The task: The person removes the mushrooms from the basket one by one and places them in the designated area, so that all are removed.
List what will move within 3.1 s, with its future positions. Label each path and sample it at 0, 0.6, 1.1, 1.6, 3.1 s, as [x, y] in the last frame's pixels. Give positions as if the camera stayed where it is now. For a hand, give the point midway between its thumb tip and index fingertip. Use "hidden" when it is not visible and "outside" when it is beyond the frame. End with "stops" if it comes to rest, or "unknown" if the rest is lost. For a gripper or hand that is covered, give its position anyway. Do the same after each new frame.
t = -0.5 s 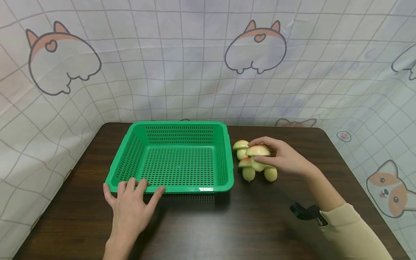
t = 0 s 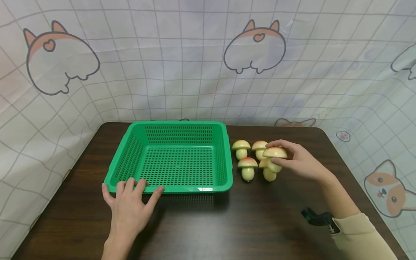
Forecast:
yellow toy mushroom with reddish cap: [275, 158] [290, 161] [293, 166] [291, 170] [290, 170]
right hand: [266, 153] [279, 155] [283, 159] [281, 162] [288, 162]

